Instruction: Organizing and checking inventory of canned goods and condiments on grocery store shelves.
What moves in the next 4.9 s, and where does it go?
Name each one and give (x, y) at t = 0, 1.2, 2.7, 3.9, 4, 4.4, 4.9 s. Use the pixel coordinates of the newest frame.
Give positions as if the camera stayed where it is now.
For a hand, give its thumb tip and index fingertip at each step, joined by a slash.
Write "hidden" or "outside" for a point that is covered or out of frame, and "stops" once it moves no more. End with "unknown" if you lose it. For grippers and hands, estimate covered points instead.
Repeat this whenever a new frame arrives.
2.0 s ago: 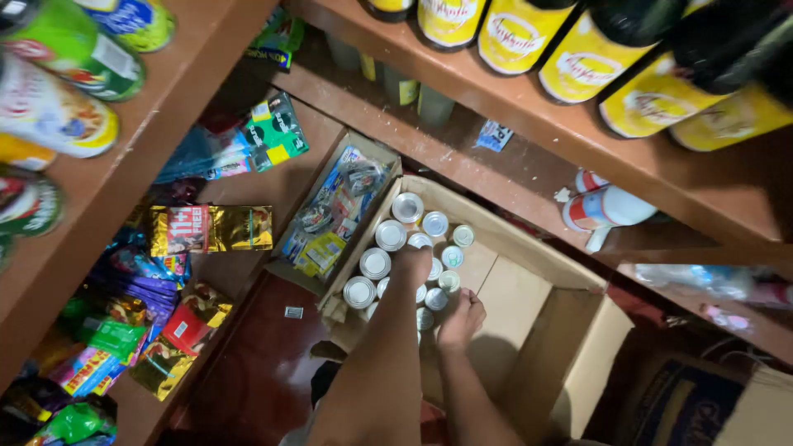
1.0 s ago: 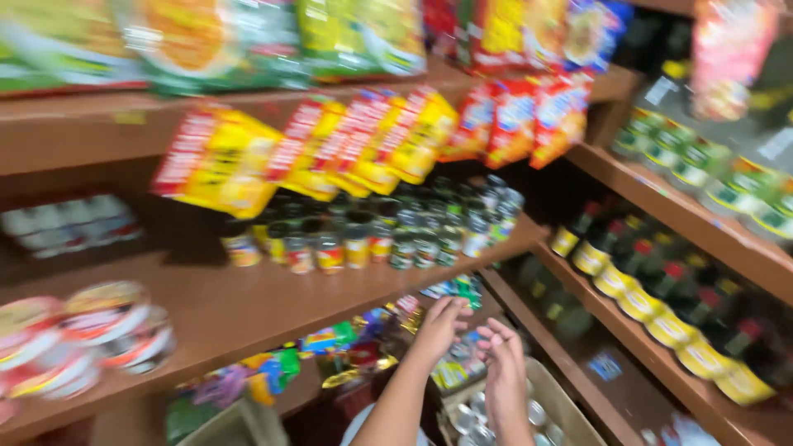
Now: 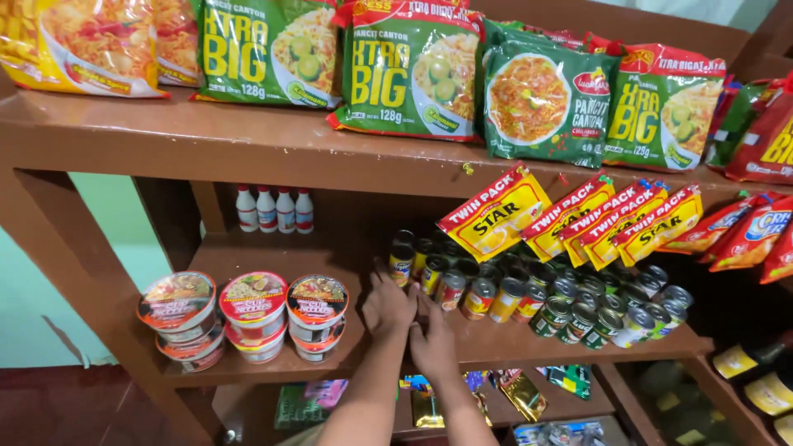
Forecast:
yellow Argentina meat loaf can: (400, 264) (437, 318) (449, 315) (476, 339) (478, 339) (479, 347) (520, 355)
red and yellow CDO Karne Norte can: hidden hidden (411, 303) (475, 313) stops
left hand: (417, 282)/(373, 256) (417, 269)/(408, 237) (432, 318)/(410, 293) (463, 322)/(433, 294) (464, 322)/(434, 293) (457, 318)/(435, 289) (534, 305)/(514, 269)
right hand: (416, 325)/(423, 290) (457, 313)/(436, 309) (460, 318)/(447, 313) (492, 343)/(482, 327) (493, 342)/(482, 328) (498, 346)/(484, 338) (571, 365)/(528, 348)

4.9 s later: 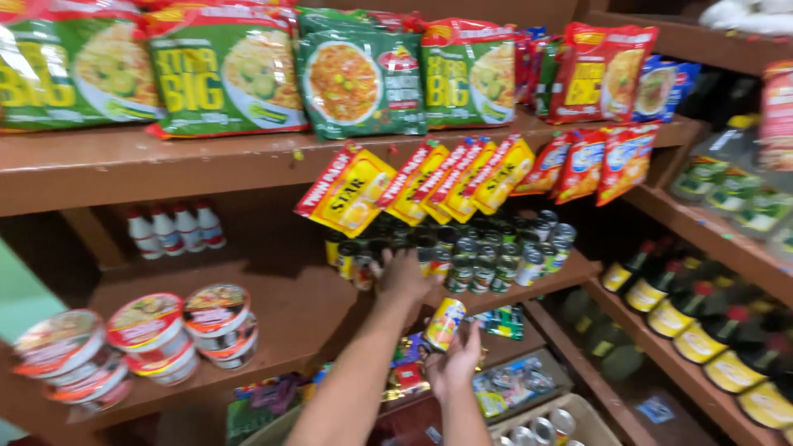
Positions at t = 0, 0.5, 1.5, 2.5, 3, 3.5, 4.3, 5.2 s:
yellow Argentina meat loaf can: (444, 325) (485, 349) (616, 416) outside outside outside outside outside
yellow Argentina can with sausage picture: (425, 261) (431, 262) (581, 387) outside outside outside outside outside
left hand: (439, 277)/(417, 248) (428, 263)/(414, 237) (578, 355)/(589, 366) (691, 439)/outside outside outside outside outside/(607, 436)
right hand: (479, 322)/(442, 316) (504, 339)/(482, 333) (640, 402)/(599, 399) outside outside outside outside outside

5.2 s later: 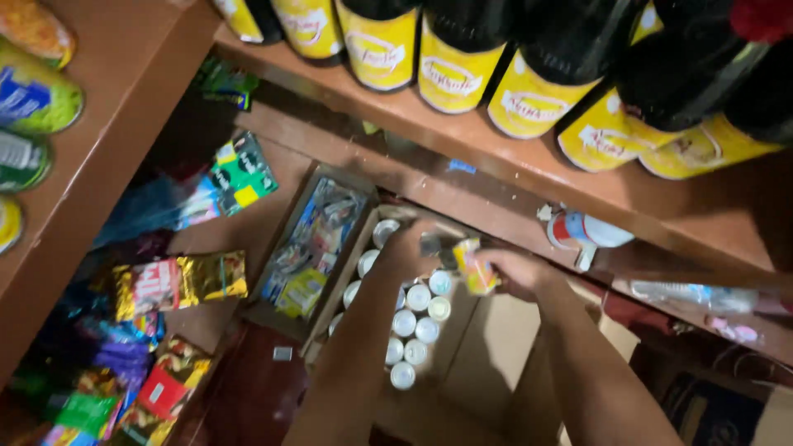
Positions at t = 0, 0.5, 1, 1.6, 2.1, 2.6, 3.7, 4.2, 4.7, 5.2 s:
yellow Argentina meat loaf can: (475, 266) (478, 286) (475, 293) (480, 296) (477, 296) (480, 295) stops
yellow Argentina can with sausage picture: (432, 245) (425, 254) (429, 256) (430, 260) hidden hidden (457, 302) (494, 415) outside hidden
left hand: (438, 263)/(432, 226) (427, 273)/(424, 245) (431, 263)/(423, 242) (436, 278)/(426, 247) (427, 268)/(434, 259) (428, 286)/(443, 262) (453, 286)/(445, 259) (457, 342)/(464, 335) outside unknown
right hand: (473, 257)/(464, 265) (470, 292)/(475, 296) (463, 306)/(457, 286) (468, 305)/(467, 300) (466, 306)/(466, 298) (469, 305)/(465, 285) (446, 309)/(444, 270) (487, 391)/(454, 374) outside unknown

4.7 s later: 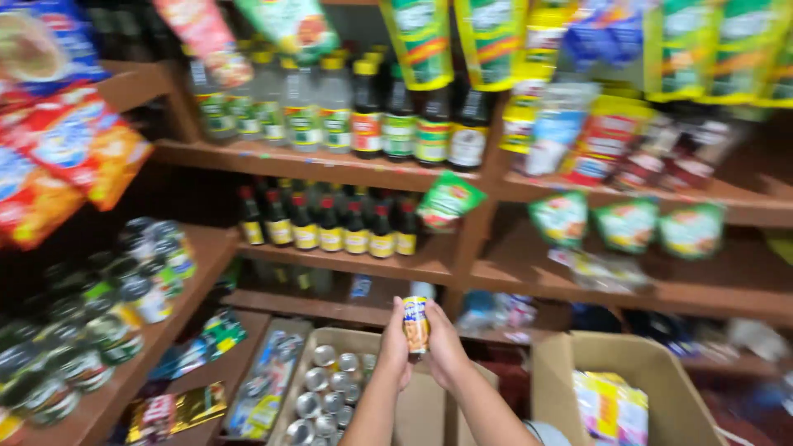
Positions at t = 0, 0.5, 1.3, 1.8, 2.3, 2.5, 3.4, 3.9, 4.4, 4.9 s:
yellow Argentina can with sausage picture: (415, 325) (609, 326) outside outside outside outside hidden hidden hidden hidden
left hand: (396, 301)/(423, 311) (587, 285)/(613, 299) outside outside outside (779, 263)/(777, 248) (359, 336)/(359, 339) (377, 372)/(373, 375) (373, 363)/(373, 360) (373, 363)/(373, 360)
right hand: (432, 305)/(417, 301) (641, 307)/(613, 293) outside outside outside outside (420, 292)/(413, 305) (400, 370)/(396, 371) (388, 357)/(391, 339) (379, 349)/(392, 344)

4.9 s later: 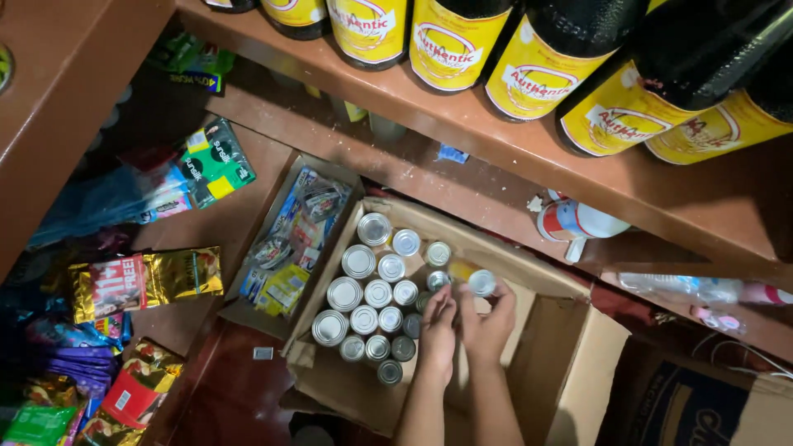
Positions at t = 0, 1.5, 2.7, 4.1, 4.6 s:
yellow Argentina meat loaf can: (475, 280) (451, 285) hidden hidden hidden
left hand: (450, 304)/(449, 289) (426, 302)/(418, 295) (437, 311)/(443, 305) outside outside
right hand: (467, 288)/(493, 281) (449, 285)/(473, 275) (457, 321)/(458, 315) outside outside

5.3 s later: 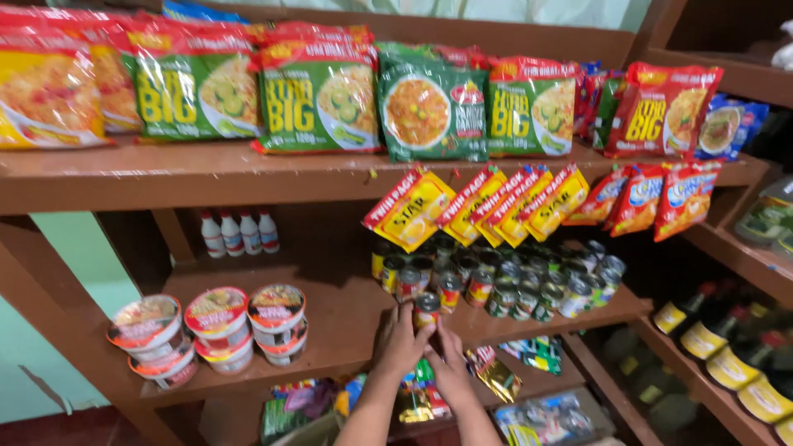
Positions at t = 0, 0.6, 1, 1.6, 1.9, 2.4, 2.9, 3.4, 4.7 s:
red and yellow CDO Karne Norte can: (426, 311) (428, 317) (468, 338) (680, 438) outside outside outside outside outside
left hand: (431, 324)/(412, 299) (437, 331)/(420, 298) (467, 334)/(470, 324) (658, 401)/(657, 399) outside outside outside outside outside
right hand: (428, 348)/(441, 320) (426, 355)/(440, 321) (495, 350)/(480, 326) (699, 435)/(673, 416) outside outside outside outside outside

